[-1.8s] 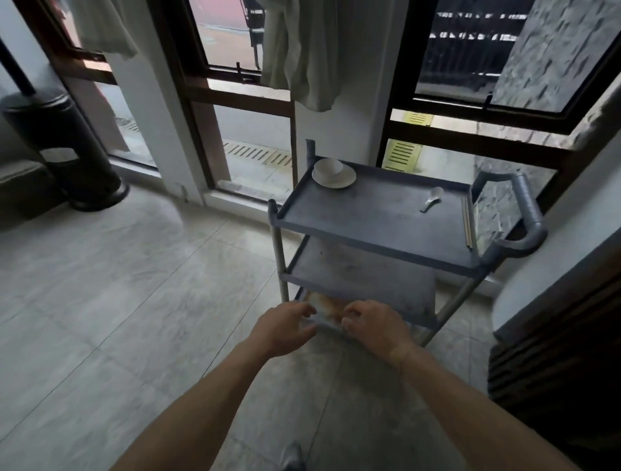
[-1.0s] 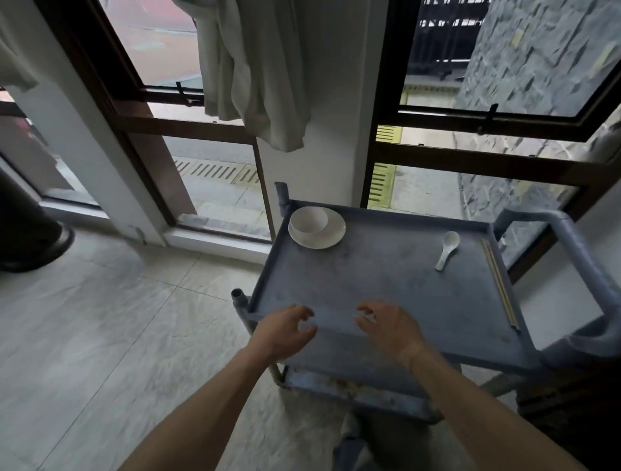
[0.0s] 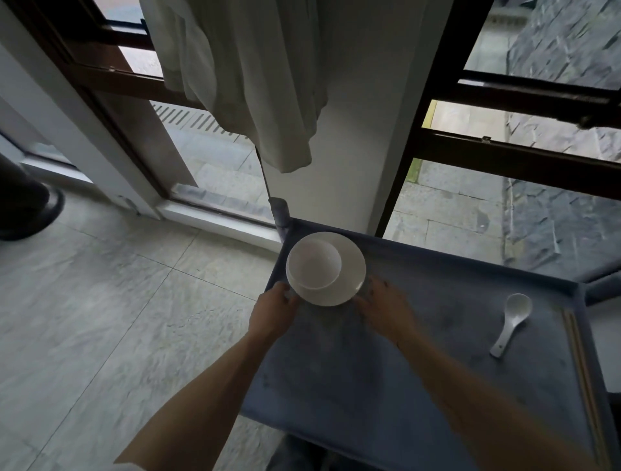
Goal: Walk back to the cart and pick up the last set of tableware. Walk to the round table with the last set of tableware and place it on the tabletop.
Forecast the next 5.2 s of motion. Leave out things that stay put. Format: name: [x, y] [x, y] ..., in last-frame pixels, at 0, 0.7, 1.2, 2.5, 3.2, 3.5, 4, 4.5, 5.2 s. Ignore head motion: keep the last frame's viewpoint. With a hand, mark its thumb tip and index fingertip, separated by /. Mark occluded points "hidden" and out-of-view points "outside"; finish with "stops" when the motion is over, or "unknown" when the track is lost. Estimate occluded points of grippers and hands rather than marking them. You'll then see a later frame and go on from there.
white plate: [326, 269] [333, 272] [389, 295] [455, 325] [452, 327] [449, 324] [487, 353] outside hidden
small white bowl: [314, 264] [322, 268] [379, 285] [443, 317] [439, 319] [437, 316] [476, 341] outside hidden
white soup spoon: [511, 322] [511, 322] [511, 322] [552, 363] [545, 360] [545, 359] [609, 407] outside hidden
pair of wooden chopsticks: [585, 384] [585, 384] [585, 384] [579, 382] [561, 376] [558, 371] [579, 431] outside hidden
left hand: [295, 292]/[290, 291] [305, 286]/[297, 274] [353, 302]/[362, 279] [420, 339]/[429, 309] [413, 338]/[424, 310] [409, 334]/[422, 306] [447, 354]/[458, 324] outside unknown
right hand: [354, 295]/[362, 279] [357, 292]/[369, 272] [417, 329]/[432, 309] [577, 387]/[582, 379] [567, 382]/[576, 378] [566, 377]/[567, 371] [595, 403]/[572, 402] outside unknown

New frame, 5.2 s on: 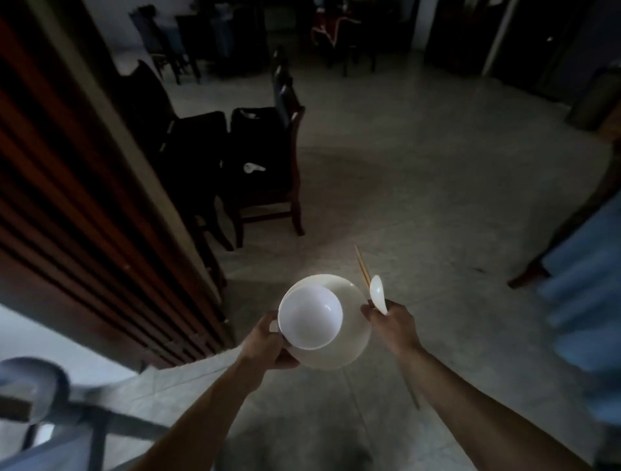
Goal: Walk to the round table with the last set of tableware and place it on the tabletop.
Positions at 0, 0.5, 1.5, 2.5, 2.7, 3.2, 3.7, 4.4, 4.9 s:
white plate: [325, 321] [441, 262] [496, 169] [553, 124] [554, 111] [571, 94] [620, 78] outside outside
small white bowl: [310, 317] [426, 253] [490, 162] [546, 119] [549, 107] [566, 91] [615, 75] outside outside
white soup spoon: [378, 294] [507, 249] [550, 161] [599, 113] [597, 102] [610, 84] outside outside outside
pair of wooden chopsticks: [384, 322] [505, 285] [538, 185] [591, 132] [589, 120] [601, 102] outside outside outside
left hand: [285, 345]/[295, 316] [399, 267]/[410, 248] [464, 165]/[476, 155] [527, 120]/[535, 113] [530, 107]/[539, 101] [548, 89]/[556, 86] [597, 75]/[606, 72] outside outside
right hand: [369, 305]/[368, 304] [483, 262]/[482, 265] [532, 173]/[536, 178] [581, 124]/[583, 132] [581, 114]/[582, 121] [597, 94]/[597, 100] outside outside outside

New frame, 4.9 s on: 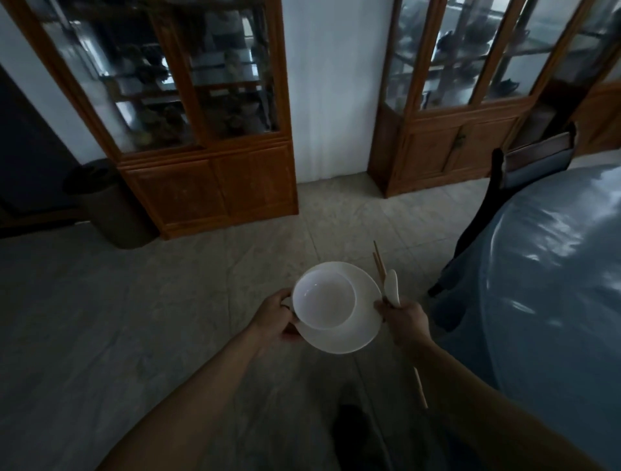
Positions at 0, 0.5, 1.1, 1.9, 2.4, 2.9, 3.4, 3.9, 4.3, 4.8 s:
white plate: [337, 308] [369, 221] [394, 162] [479, 113] [562, 118] [617, 149] [611, 171] [591, 188] stops
small white bowl: [324, 298] [358, 215] [386, 157] [475, 108] [560, 113] [618, 146] [617, 169] [598, 187] [597, 189] [605, 174]
white soup spoon: [392, 287] [411, 210] [430, 158] [517, 116] [602, 131] outside [609, 186] [583, 203] [581, 204] [595, 174]
pair of wooden chopsticks: [400, 321] [416, 229] [429, 170] [509, 125] [584, 136] [616, 167] [586, 179] [563, 194] [562, 194] [587, 178]
left hand: [294, 321]/[301, 292] [339, 224]/[341, 209] [366, 161]/[373, 153] [454, 110]/[467, 104] [537, 109]/[557, 107] [600, 137]/outside [615, 160]/outside [596, 178]/[602, 183] [595, 183]/[603, 189] [599, 163]/[610, 160]
right hand: [380, 301]/[381, 304] [400, 217]/[402, 219] [419, 159]/[418, 161] [504, 116]/[501, 118] [584, 130]/[580, 128] outside/[620, 164] [601, 180]/[602, 179] [579, 195]/[577, 198] [581, 197]/[573, 198] [592, 173]/[584, 181]

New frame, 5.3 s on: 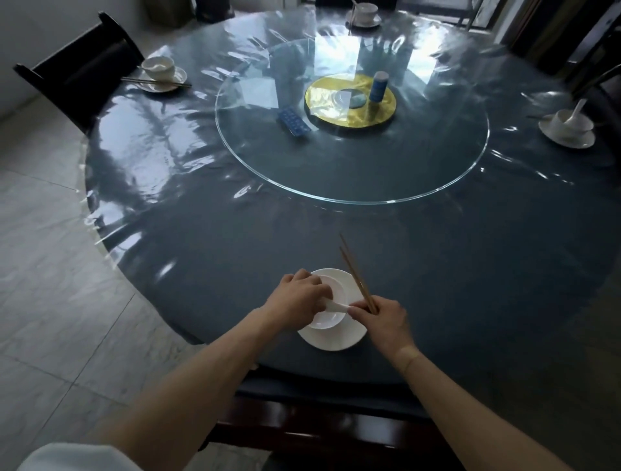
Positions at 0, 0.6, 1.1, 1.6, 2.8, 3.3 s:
pair of wooden chopsticks: [372, 305] [366, 303] [390, 318] [368, 323] [351, 323] [350, 321]
left hand: [324, 300]/[332, 292] [333, 314]/[336, 311] [379, 356]/[367, 369] [374, 353]/[372, 358] [350, 359]/[353, 367] [351, 361]/[351, 364]
right hand: [348, 308]/[350, 310] [351, 297]/[352, 309] [379, 296]/[381, 314] [363, 309]/[354, 329] [349, 350]/[355, 350] [350, 350]/[353, 351]

